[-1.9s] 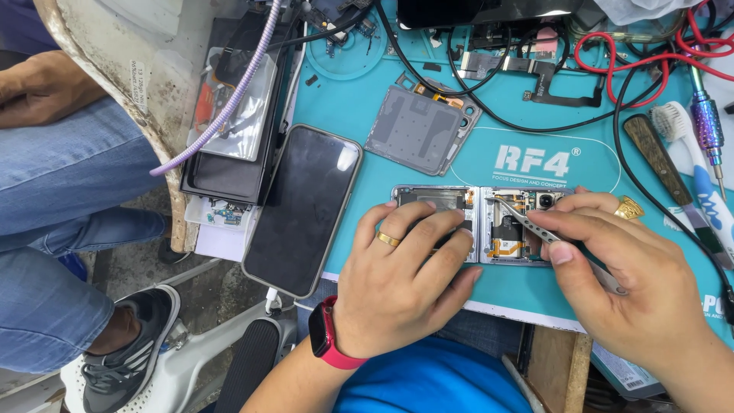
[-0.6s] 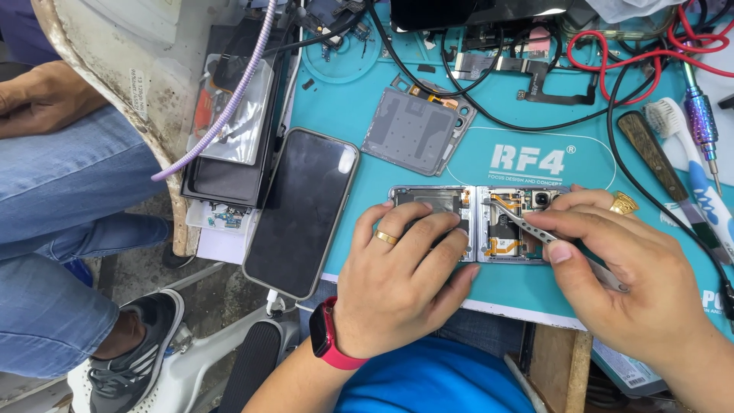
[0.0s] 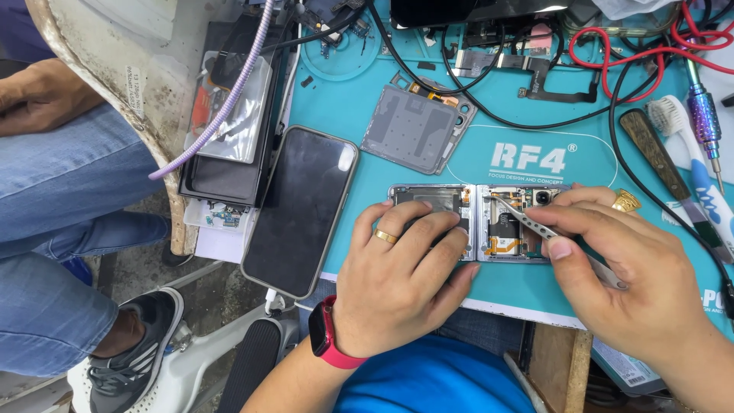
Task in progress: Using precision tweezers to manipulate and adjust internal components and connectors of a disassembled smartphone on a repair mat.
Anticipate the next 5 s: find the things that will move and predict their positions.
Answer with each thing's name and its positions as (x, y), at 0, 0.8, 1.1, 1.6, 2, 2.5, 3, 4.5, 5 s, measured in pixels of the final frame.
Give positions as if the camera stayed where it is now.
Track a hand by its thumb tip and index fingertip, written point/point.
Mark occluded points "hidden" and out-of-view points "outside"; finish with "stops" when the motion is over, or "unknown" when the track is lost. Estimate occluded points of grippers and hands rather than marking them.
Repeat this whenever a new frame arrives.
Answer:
curved metal precision tweezers: (557, 241) (558, 243) (557, 240) (559, 241) (558, 240) (560, 242) (578, 258) (563, 231) (561, 227)
left hand: (476, 260)/(461, 237) (476, 260)/(461, 237) (476, 260)/(461, 237) (477, 260)/(461, 237) (477, 261)/(461, 237) (477, 259)/(461, 236) (473, 260)/(462, 226) (455, 289)/(447, 288) (452, 283)/(448, 281)
right hand: (553, 239)/(536, 213) (554, 240)/(536, 219) (552, 237)/(536, 214) (554, 238)/(536, 216) (555, 238)/(536, 216) (556, 238)/(537, 216) (574, 251)/(553, 230) (564, 240)/(555, 218) (568, 236)/(560, 214)

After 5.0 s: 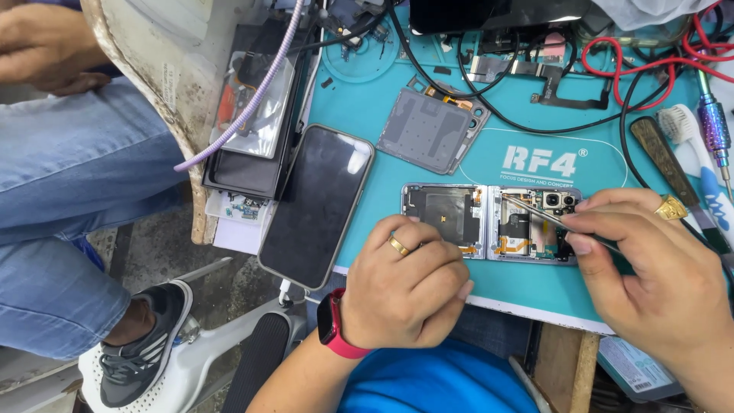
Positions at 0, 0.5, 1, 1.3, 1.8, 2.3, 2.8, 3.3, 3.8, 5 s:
curved metal precision tweezers: (571, 229) (571, 236) (574, 229) (556, 298) (665, 208) (634, 234) (657, 241) (606, 282) (593, 284) (590, 283)
left hand: (463, 278)/(459, 277) (461, 265)/(459, 266) (465, 266)/(461, 266) (483, 279)/(468, 262) (458, 290)/(446, 287) (460, 254)/(466, 222) (485, 281)/(480, 251) (468, 258)/(479, 239) (477, 259)/(478, 239) (477, 259)/(479, 240)
right hand: (577, 239)/(570, 217) (572, 242)/(564, 222) (581, 238)/(574, 219) (565, 303)/(559, 290) (677, 215)/(679, 180) (638, 237)/(645, 212) (684, 223)/(684, 225) (574, 267)/(556, 253) (562, 272)/(540, 263) (560, 273)/(540, 261)

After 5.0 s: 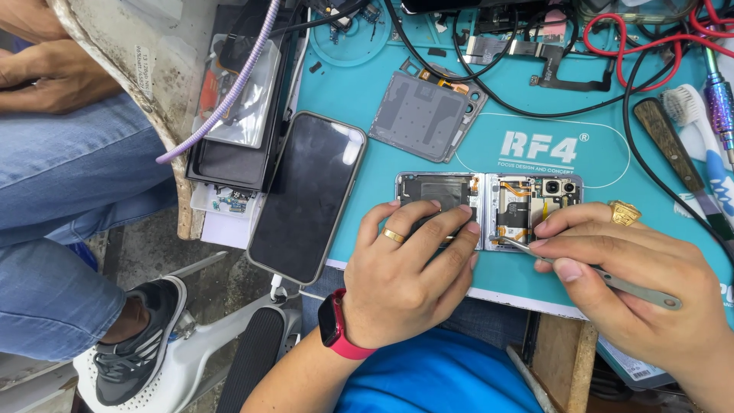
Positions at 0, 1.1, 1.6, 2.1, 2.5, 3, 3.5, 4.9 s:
curved metal precision tweezers: (589, 273) (589, 270) (598, 273) (596, 273) (638, 252) (614, 273) (613, 269) (607, 263)
left hand: (473, 250)/(474, 230) (475, 250)/(474, 231) (473, 252)/(483, 237) (474, 248)/(481, 237) (497, 329)/(478, 318) (490, 283)/(476, 282) (484, 259)/(488, 256) (481, 259)/(491, 257)
right hand: (559, 263)/(537, 251) (562, 261)/(534, 253) (566, 261)/(538, 259) (563, 263)/(538, 259) (610, 235)/(583, 239) (578, 252)/(553, 253) (579, 248)/(555, 254) (575, 245)/(550, 245)

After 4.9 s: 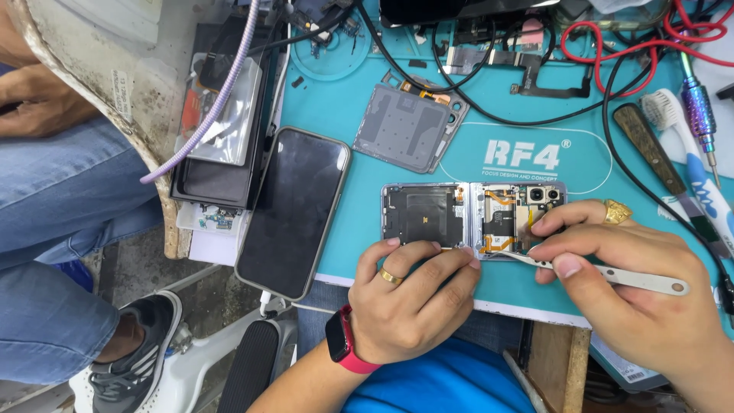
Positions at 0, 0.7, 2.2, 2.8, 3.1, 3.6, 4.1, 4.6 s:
curved metal precision tweezers: (591, 271) (586, 277) (592, 276) (592, 277) (589, 278) (662, 242) (666, 282) (660, 284)
left hand: (466, 271)/(476, 268) (468, 269)/(477, 268) (466, 270)/(469, 272) (467, 271)/(468, 271) (469, 266)/(471, 268) (487, 283)/(495, 266) (479, 278)/(486, 261) (478, 277)/(490, 255)
right hand: (559, 253)/(535, 253) (551, 262)/(529, 263) (557, 259)/(535, 263) (555, 258)/(536, 263) (554, 258)/(535, 261) (652, 226)/(607, 212) (624, 249)/(599, 252) (620, 258)/(597, 259)

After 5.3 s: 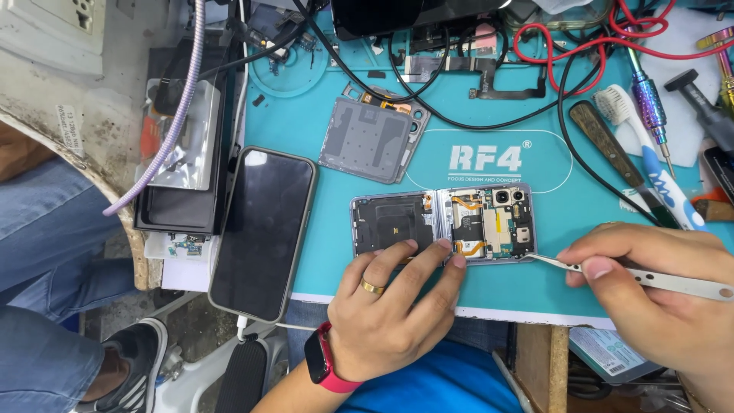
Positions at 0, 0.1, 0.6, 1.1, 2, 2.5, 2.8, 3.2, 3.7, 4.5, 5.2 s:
curved metal precision tweezers: (628, 276) (628, 277) (616, 282) (629, 276) (625, 262) (620, 265) (623, 264) (617, 276) (639, 252) (609, 295) (605, 299)
right hand: (586, 250)/(567, 256) (586, 250)/(566, 254) (574, 258)/(553, 264) (579, 252)/(557, 253) (573, 268)/(558, 257) (572, 267)/(551, 255) (570, 266)/(554, 259) (569, 271)/(545, 261) (607, 259)/(589, 241) (557, 277)/(541, 264) (553, 279)/(535, 271)

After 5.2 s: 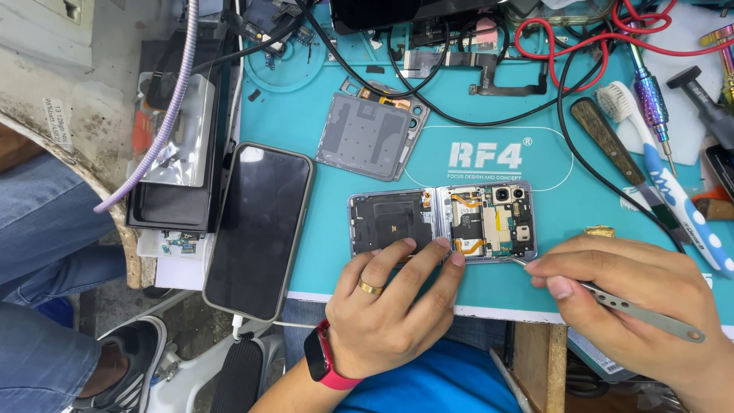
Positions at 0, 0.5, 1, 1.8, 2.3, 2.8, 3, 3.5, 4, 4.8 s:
left hand: (449, 282)/(461, 258) (448, 284)/(460, 258) (448, 282)/(460, 259) (449, 282)/(461, 258) (449, 285)/(462, 259) (365, 290)/(351, 250) (371, 310)/(352, 295) (356, 304)/(347, 294) (387, 345)/(390, 310) (445, 270)/(430, 219)
right hand: (552, 279)/(534, 270) (554, 278)/(537, 270) (551, 277)/(535, 269) (554, 276)/(540, 270) (550, 282)/(535, 272) (551, 280)/(532, 274) (553, 283)/(536, 277) (549, 281)/(531, 272) (573, 276)/(545, 252) (546, 277)/(535, 267)

